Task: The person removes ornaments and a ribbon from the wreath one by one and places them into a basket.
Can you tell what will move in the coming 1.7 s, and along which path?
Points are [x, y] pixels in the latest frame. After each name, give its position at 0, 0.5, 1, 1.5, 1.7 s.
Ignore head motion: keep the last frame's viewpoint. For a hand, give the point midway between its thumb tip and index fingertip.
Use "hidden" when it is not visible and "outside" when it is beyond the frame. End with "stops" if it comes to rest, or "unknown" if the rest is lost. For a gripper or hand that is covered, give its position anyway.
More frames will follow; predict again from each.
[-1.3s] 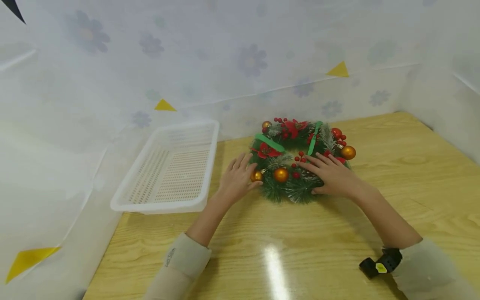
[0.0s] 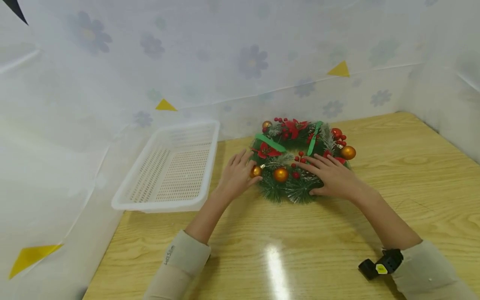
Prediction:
gold ball ornament: [257, 172] [264, 164] [265, 158] [266, 152] [262, 148]
left hand: [260, 172] [268, 164] unknown

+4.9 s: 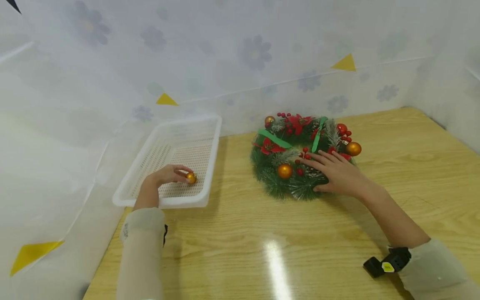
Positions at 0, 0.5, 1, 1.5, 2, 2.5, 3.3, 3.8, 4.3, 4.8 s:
gold ball ornament: [284, 171] [284, 171] [284, 171] [284, 171] [284, 171] [284, 170] [283, 170] [282, 162] [282, 158] [283, 156]
left hand: [193, 176] [193, 176] [191, 152] [223, 139] [266, 155] [287, 171] [289, 170] [288, 163] [288, 160] [288, 157]

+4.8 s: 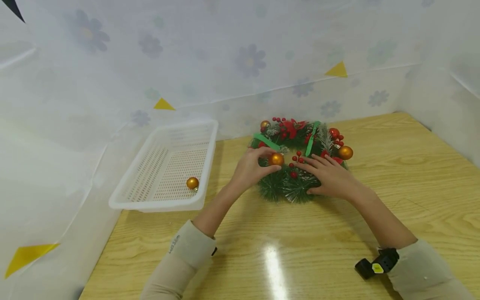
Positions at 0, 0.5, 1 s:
gold ball ornament: [277, 159] [278, 156] [271, 146]
left hand: [281, 160] [283, 158] [275, 146]

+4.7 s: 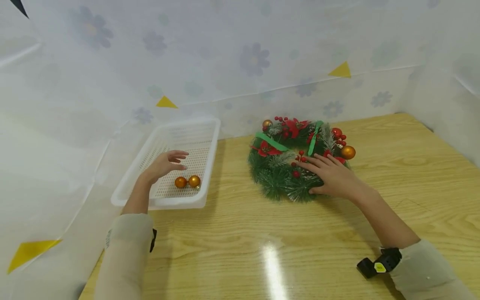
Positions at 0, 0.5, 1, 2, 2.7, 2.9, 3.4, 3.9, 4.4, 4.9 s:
left hand: [189, 161] [213, 146] [259, 159] [288, 178] [311, 176] [301, 172] [279, 175] [292, 179] [301, 181] [289, 180]

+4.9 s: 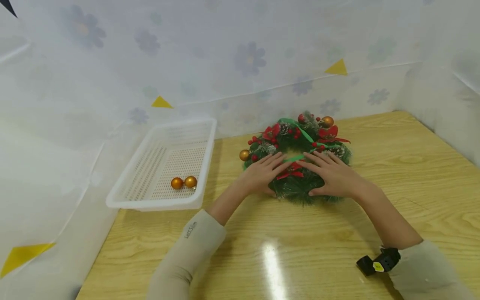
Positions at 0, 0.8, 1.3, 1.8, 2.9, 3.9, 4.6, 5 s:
gold ball ornament: [245, 155] [245, 155] [249, 163] [251, 169] [252, 165] [260, 153] [253, 138] [234, 131]
left hand: [286, 180] [305, 183] [273, 165] [254, 168] [255, 165] [264, 154] [256, 139] [236, 132]
right hand: [306, 178] [328, 171] [307, 171] [305, 178] unknown

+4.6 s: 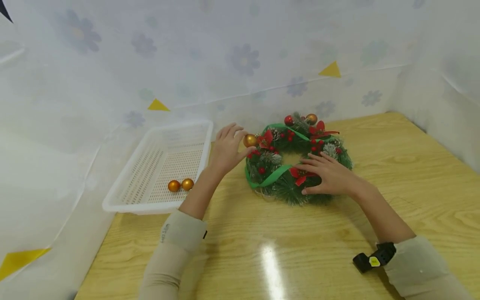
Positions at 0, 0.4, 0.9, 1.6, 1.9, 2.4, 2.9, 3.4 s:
gold ball ornament: [250, 140] [231, 132] [192, 139] [177, 163] [182, 169] [184, 173] [188, 171] hidden
left hand: [253, 141] [232, 134] [195, 141] [181, 163] [183, 171] [186, 174] [183, 166] [221, 149]

